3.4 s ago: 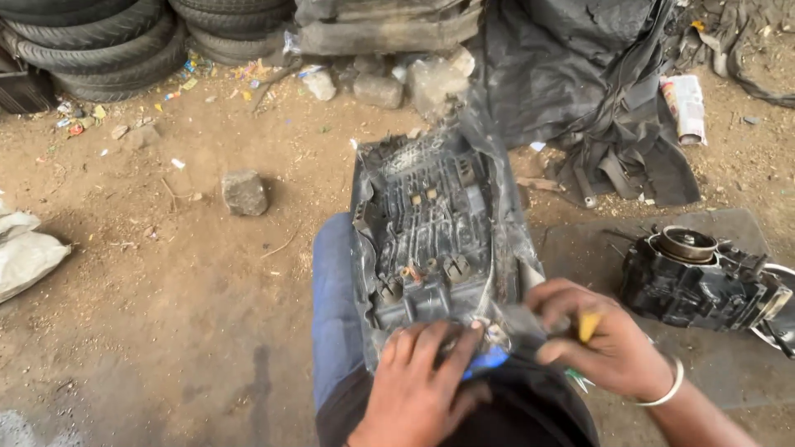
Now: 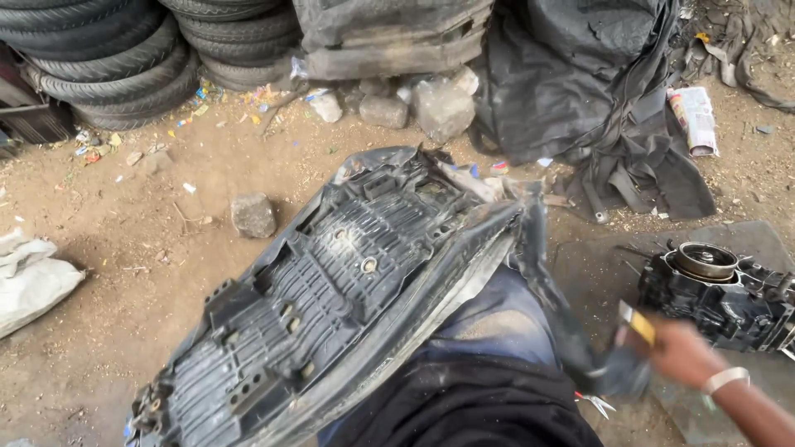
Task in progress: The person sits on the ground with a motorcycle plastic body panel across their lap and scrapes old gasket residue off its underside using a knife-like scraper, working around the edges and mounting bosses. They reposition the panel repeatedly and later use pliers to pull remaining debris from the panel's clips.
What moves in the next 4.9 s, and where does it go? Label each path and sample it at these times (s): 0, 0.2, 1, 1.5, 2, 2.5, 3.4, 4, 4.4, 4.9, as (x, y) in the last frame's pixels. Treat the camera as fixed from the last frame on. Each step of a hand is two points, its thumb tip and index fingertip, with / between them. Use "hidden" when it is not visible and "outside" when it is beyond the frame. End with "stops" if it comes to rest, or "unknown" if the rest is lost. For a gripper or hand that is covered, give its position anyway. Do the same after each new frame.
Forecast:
motorcycle seat with black plastic base: hidden (312, 300) (341, 267) (347, 258) (372, 219) (368, 235) (369, 255) (361, 239) (369, 217) (349, 205)
blue patterned seat cover with white lining: hidden (422, 299) (459, 272) (443, 207) (388, 289) (385, 290) (406, 313) (374, 290) (394, 263) (333, 282)
torn grey strip of seat cover: (571, 335) (567, 243) (525, 223) (473, 282) (529, 295) (662, 379) hidden hidden hidden (540, 278)
screwdriver with green handle and yellow shaft: (665, 350) (684, 256) (612, 217) (490, 238) (620, 343) outside (496, 253) (467, 253) (464, 222) (388, 297)
right hand: (640, 348)/(646, 340) (634, 245)/(652, 240) (565, 212)/(575, 197) (447, 259)/(463, 232) (561, 325)/(576, 329) (775, 347)/(760, 345) (456, 252)/(477, 260) (433, 255)/(447, 256) (436, 214)/(439, 215) (367, 268)/(371, 272)

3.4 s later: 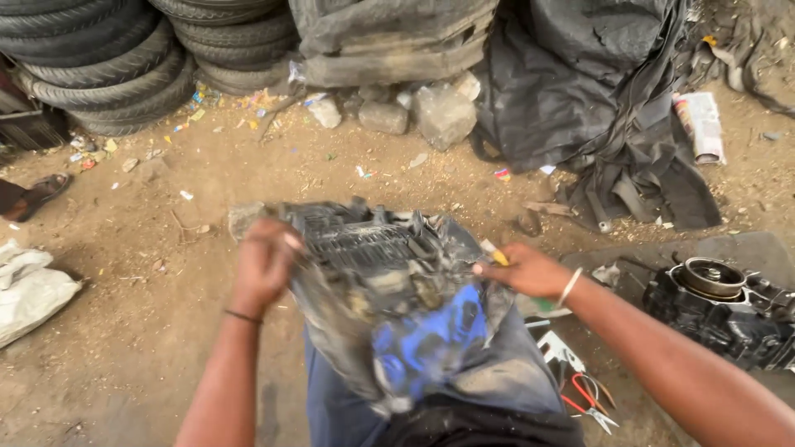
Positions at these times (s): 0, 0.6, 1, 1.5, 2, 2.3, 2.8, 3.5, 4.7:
motorcycle seat with black plastic base: (385, 273) (376, 253) (385, 233) (364, 217) (331, 187) (296, 181) (337, 153) (369, 140) (328, 132)
blue patterned seat cover with white lining: (422, 335) (388, 307) (410, 280) (347, 297) (326, 299) (305, 310) (329, 282) (380, 262) (368, 285)
screwdriver with green handle and yellow shaft: (515, 273) (484, 270) (483, 239) (402, 314) (371, 277) (363, 295) (404, 316) (444, 253) (404, 293)
left hand: (299, 247)/(296, 242) (329, 306)/(325, 300) (369, 252)/(356, 239) (313, 220)/(302, 222) (295, 196)/(236, 223) (227, 181)/(203, 189) (273, 119)/(264, 102) (327, 121)/(299, 107) (319, 162)/(263, 146)
right hand: (474, 271)/(495, 279) (450, 271)/(463, 272) (454, 230)/(456, 230) (381, 284)/(384, 287) (340, 267)/(340, 275) (340, 292)/(344, 298) (381, 312)/(387, 317) (421, 258)/(422, 224) (395, 293)/(404, 296)

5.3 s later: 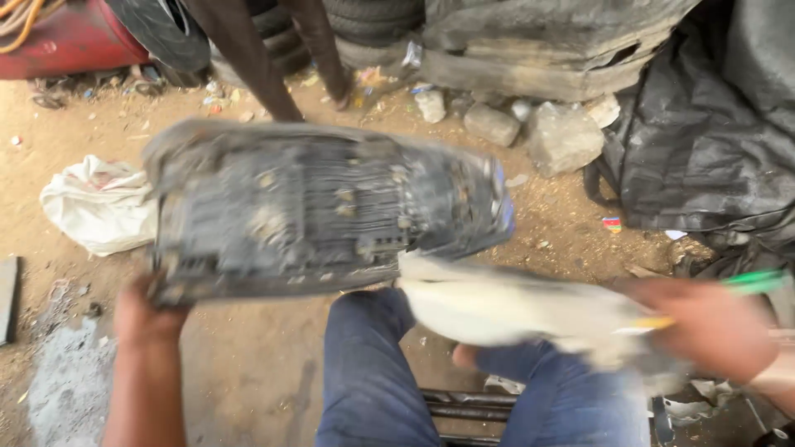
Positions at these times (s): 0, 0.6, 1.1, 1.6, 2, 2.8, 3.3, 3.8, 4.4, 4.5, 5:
motorcycle seat with black plastic base: (323, 211) (409, 295) (426, 331) (426, 328) (424, 327) (413, 328) (435, 366) (430, 380) outside outside (495, 423)
blue patterned seat cover with white lining: (522, 310) (636, 407) outside outside outside outside outside outside outside outside outside
screwdriver with green handle and yellow shaft: (696, 304) (676, 357) (654, 417) (659, 399) (625, 396) outside outside outside outside outside outside
left hand: (158, 272)/(163, 263) (244, 339)/(253, 336) (228, 378)/(236, 379) (559, 398)/(527, 346) (533, 406)/(509, 366) (386, 393)/(388, 368) outside outside/(471, 424) (605, 418)/(562, 398) (625, 424)/(577, 388) (655, 406)/(592, 380)

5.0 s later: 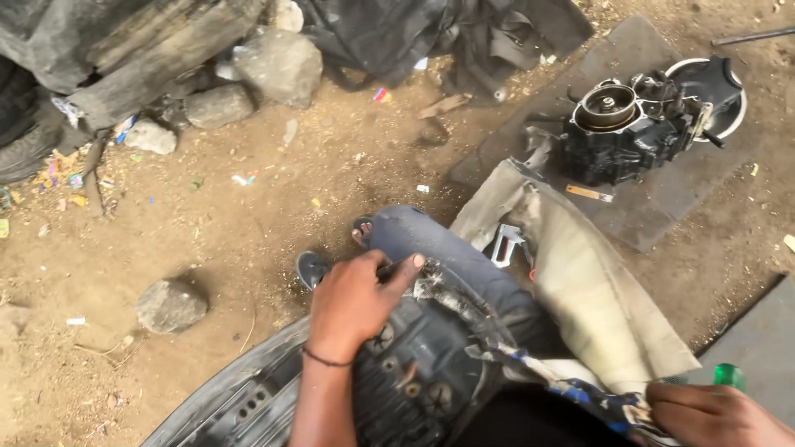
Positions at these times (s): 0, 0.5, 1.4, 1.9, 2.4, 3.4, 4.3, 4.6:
motorcycle seat with black plastic base: (335, 397) (316, 402) (336, 356) (314, 372) (299, 371) (305, 391) (299, 391) (286, 384)
blue patterned seat cover with white lining: (590, 310) (485, 241) (548, 307) hidden hidden (344, 100) stops
screwdriver with green handle and yellow shaft: (724, 397) (579, 234) (639, 346) hidden hidden (529, 281) (535, 313) (543, 320)
left hand: (420, 259)/(387, 273) (381, 232)/(356, 253) (404, 246)/(381, 256) (396, 234)/(373, 234) (445, 299)/(433, 281) (401, 242)/(396, 236) (390, 246)/(384, 242) (382, 243)/(376, 225)
right hand: (662, 436)/(662, 416) (498, 297)/(498, 211) (591, 370)/(564, 350) unknown

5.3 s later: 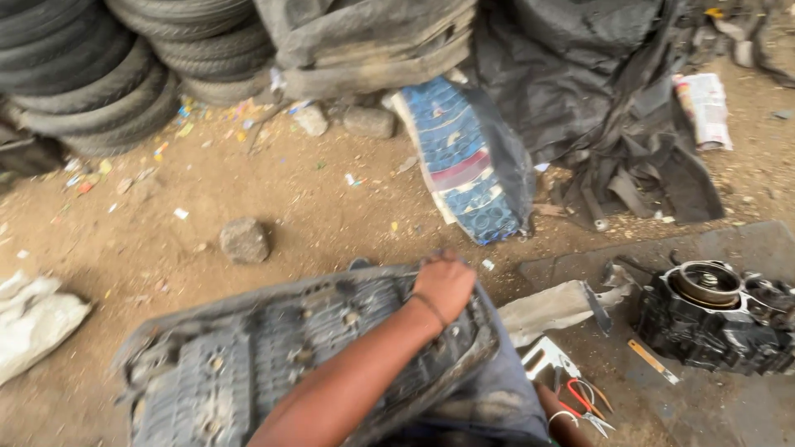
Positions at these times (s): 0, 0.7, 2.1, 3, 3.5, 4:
motorcycle seat with black plastic base: (304, 360) (291, 375) (363, 353) (396, 318) (416, 297) (292, 427)
screwdriver with green handle and yellow shaft: hidden hidden (534, 357) (533, 251) (533, 251) hidden
pliers with brown-orange handles: (591, 391) (591, 391) (591, 391) (585, 375) (746, 443) outside
left hand: (458, 284)/(457, 281) (453, 279)/(453, 280) (431, 303)/(425, 297) unknown
right hand: (530, 384)/(517, 389) (530, 389)/(521, 390) (503, 383)/(506, 370) (556, 375)/(575, 372) (713, 395)/(704, 385) outside/(652, 403)

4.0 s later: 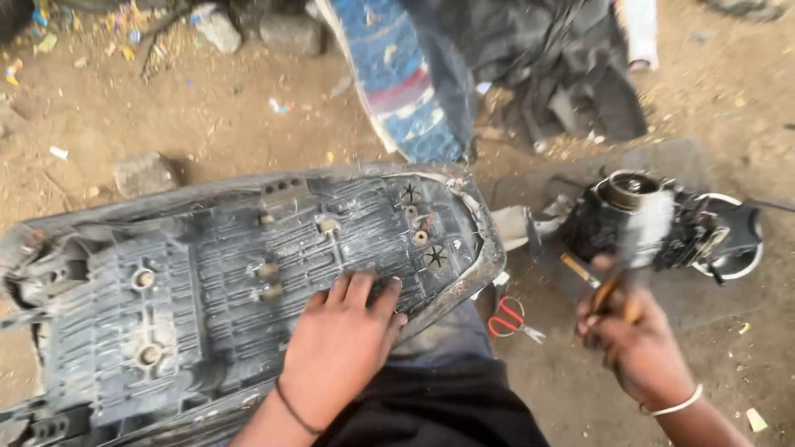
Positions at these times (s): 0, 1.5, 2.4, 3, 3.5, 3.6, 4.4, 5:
motorcycle seat with black plastic base: (248, 292) (274, 311) (292, 308) (301, 312) (300, 317) (298, 318) (299, 313) (293, 317)
pliers with brown-orange handles: (617, 279) (549, 304) (517, 300) (513, 323) (503, 312) (509, 313) (506, 316) (489, 298)
left hand: (401, 325)/(394, 283) (409, 364)/(401, 346) (419, 364)/(403, 350) (434, 352)/(425, 344) (434, 345)/(425, 345) (431, 344)/(423, 346) (431, 345)/(425, 342) (429, 344)/(425, 335)
right hand: (598, 326)/(606, 266) (550, 338)/(547, 331) (576, 311)/(550, 286) (561, 334)/(541, 309) (562, 298)/(558, 271) (572, 309)/(556, 296) (538, 331)/(527, 308) (565, 288)/(542, 265)

